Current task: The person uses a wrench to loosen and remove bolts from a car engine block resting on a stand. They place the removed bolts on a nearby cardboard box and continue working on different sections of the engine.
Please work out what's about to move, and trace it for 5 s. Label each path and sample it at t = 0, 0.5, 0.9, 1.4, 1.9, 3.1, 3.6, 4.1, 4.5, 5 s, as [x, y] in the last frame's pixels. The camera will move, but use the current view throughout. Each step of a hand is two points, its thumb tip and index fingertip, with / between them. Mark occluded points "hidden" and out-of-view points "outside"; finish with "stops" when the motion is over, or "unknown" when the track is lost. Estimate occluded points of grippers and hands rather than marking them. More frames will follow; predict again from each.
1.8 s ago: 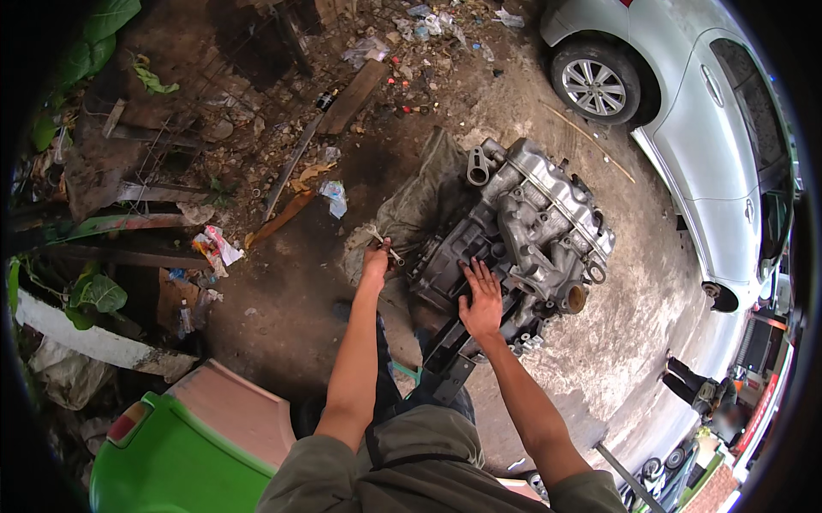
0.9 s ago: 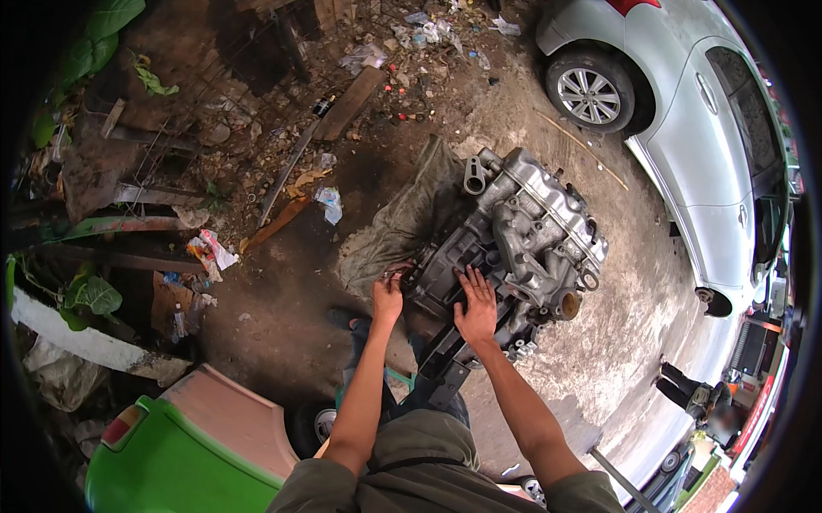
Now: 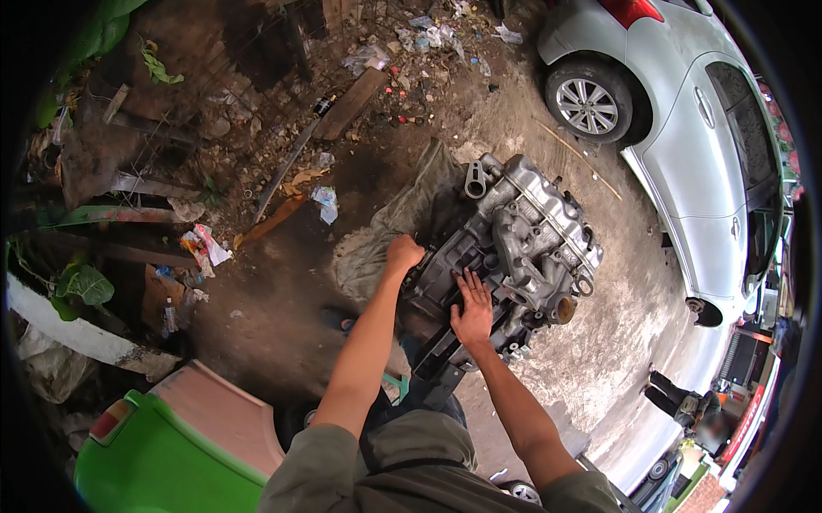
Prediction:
small steel combination wrench: [419, 250] [388, 268] [384, 257] [403, 269] [409, 243] [388, 266] [404, 261] [402, 258] [375, 249] [381, 271]
left hand: [418, 250]/[409, 246] [380, 258]/[384, 259] [387, 258]/[387, 258] [405, 274]/[410, 267] [414, 244]/[405, 249] [396, 268]/[398, 265] [403, 266]/[411, 254] [400, 252]/[401, 259] [379, 249]/[377, 248] [395, 267]/[391, 269]

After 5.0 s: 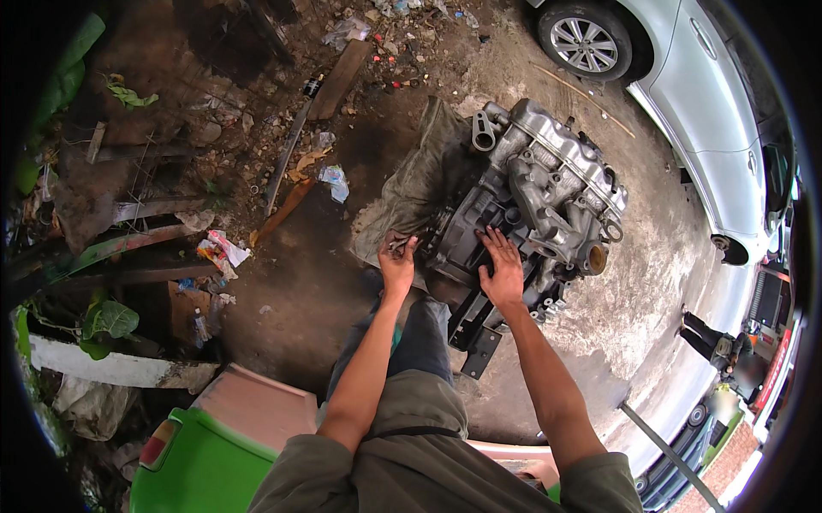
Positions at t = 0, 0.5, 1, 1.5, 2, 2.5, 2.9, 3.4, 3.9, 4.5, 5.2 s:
small steel combination wrench: [399, 242] [411, 244] [430, 199] [396, 228] [400, 223] [416, 241] [430, 198] [415, 210] [411, 219] [407, 236] [437, 300]
left hand: [414, 236]/[410, 238] [422, 240]/[414, 240] [433, 206]/[423, 208] [398, 221]/[401, 227] [406, 222]/[407, 226] [425, 238]/[419, 235] [437, 204]/[427, 208] [427, 212]/[424, 224] [429, 223]/[426, 226] [428, 244]/[425, 245] [461, 299]/[456, 296]

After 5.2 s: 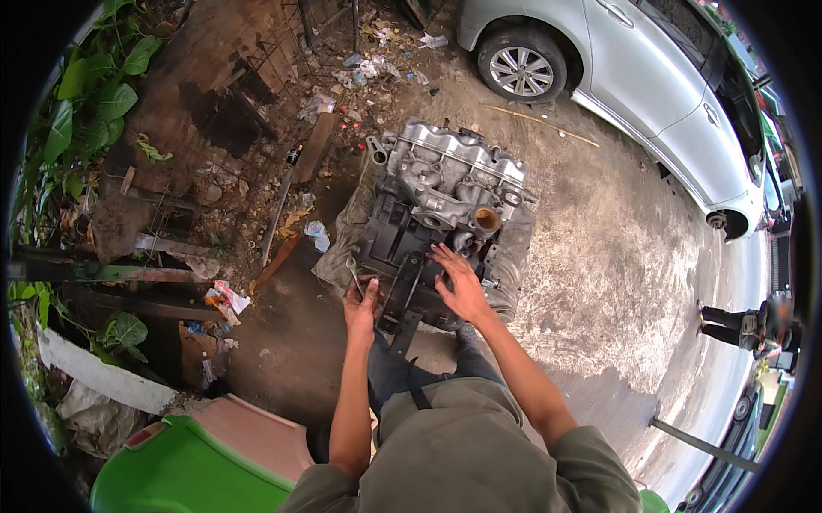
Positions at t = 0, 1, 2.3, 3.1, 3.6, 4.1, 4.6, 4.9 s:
small steel combination wrench: [356, 282] [507, 335] [494, 444] [454, 486] [418, 479] [380, 475] [377, 468] [379, 468]
left hand: [375, 279]/[374, 281] [520, 342]/[517, 346] [513, 441]/[506, 436] [469, 480]/[464, 476] [428, 473]/[425, 471] [386, 469]/[386, 469] [381, 463]/[383, 463] [385, 464]/[382, 463]
right hand: [440, 279]/[432, 255] [535, 348]/[536, 339] [532, 426]/[529, 420] [501, 461]/[494, 452] [457, 453]/[449, 444] [413, 457]/[404, 450] stops

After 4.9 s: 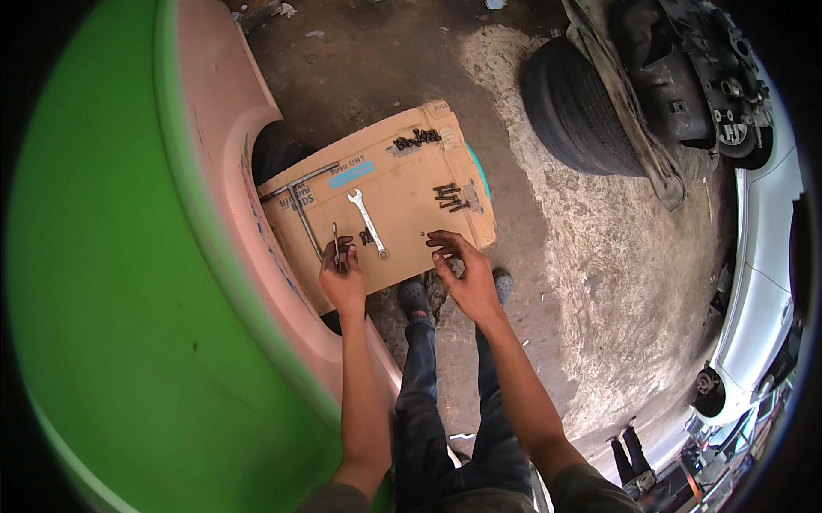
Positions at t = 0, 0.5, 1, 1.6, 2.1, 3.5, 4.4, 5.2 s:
small steel combination wrench: [337, 246] [338, 233] [347, 252] [353, 246] [352, 249] [344, 259] [680, 302] [743, 220]
left hand: [352, 246]/[348, 242] [352, 237]/[349, 237] [355, 249]/[358, 252] [364, 248]/[361, 243] [360, 252]/[359, 246] [350, 260]/[354, 258] [682, 311]/[672, 313] [747, 232]/[733, 240]
right hand: [437, 258]/[434, 236] [432, 259]/[430, 237] [424, 261]/[421, 243] [424, 265]/[420, 248] [422, 266]/[418, 250] [438, 278]/[435, 259] [707, 337]/[716, 311] [738, 262]/[741, 241]

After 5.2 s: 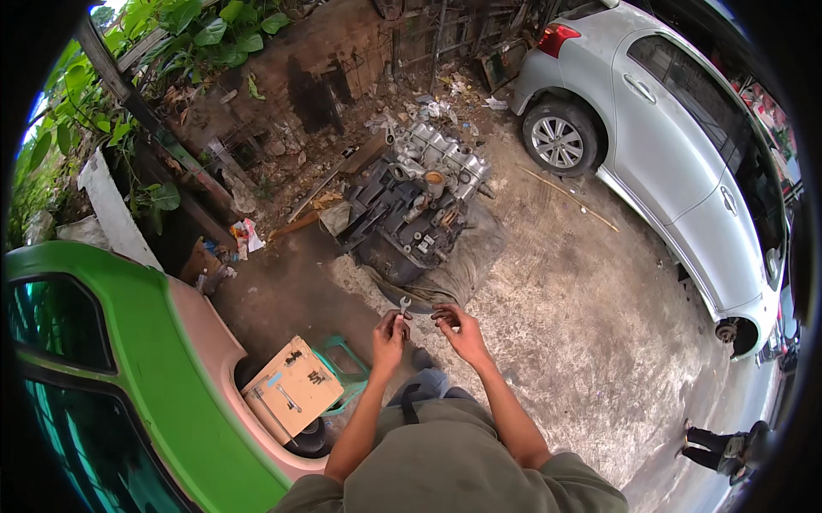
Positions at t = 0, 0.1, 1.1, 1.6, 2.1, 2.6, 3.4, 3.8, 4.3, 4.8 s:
small steel combination wrench: [401, 312] [399, 309] [299, 239] [306, 199] [321, 183] [357, 202] [370, 205] stops
left hand: [401, 317]/[409, 324] [397, 311]/[406, 317] [304, 229]/[313, 237] [303, 198]/[310, 208] [321, 182]/[328, 186] [354, 205]/[367, 198] [366, 209]/[379, 203] [366, 205]/[376, 201] [369, 205]/[376, 205] [371, 199]/[375, 203]
right hand: [439, 326]/[437, 312] [437, 317]/[435, 303] [365, 217]/[366, 211] [363, 203]/[367, 195] [372, 191]/[392, 180] [377, 203]/[392, 192] [370, 204]/[386, 190] [384, 209]/[400, 200] [381, 221]/[393, 204] [383, 223]/[393, 206]

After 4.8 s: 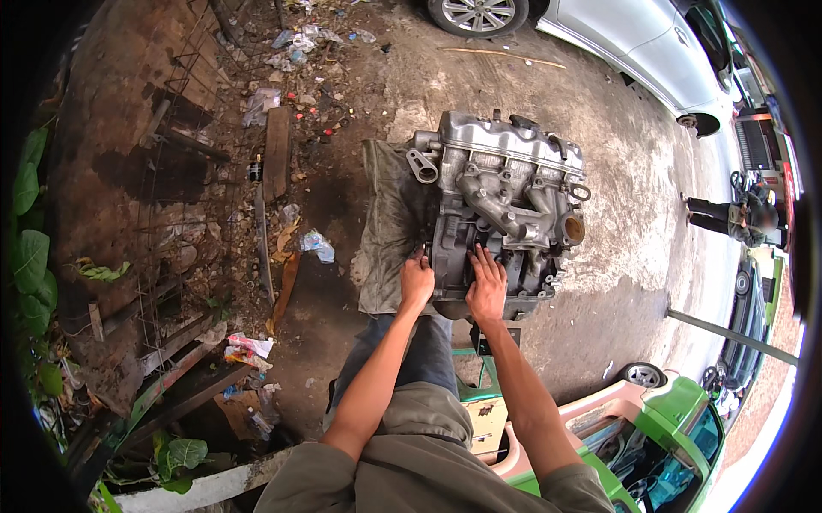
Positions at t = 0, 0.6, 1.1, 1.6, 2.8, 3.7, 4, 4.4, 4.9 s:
small steel combination wrench: [423, 254] [421, 248] [420, 249] [425, 244] [406, 265] [409, 265] [413, 268] [413, 263] [404, 267]
left hand: [423, 256]/[425, 252] [420, 251]/[425, 247] [421, 249]/[428, 246] [436, 261]/[436, 246] [414, 259]/[413, 253] [414, 265]/[417, 247] [419, 268]/[419, 250] [422, 258]/[421, 260] [398, 256]/[405, 278]

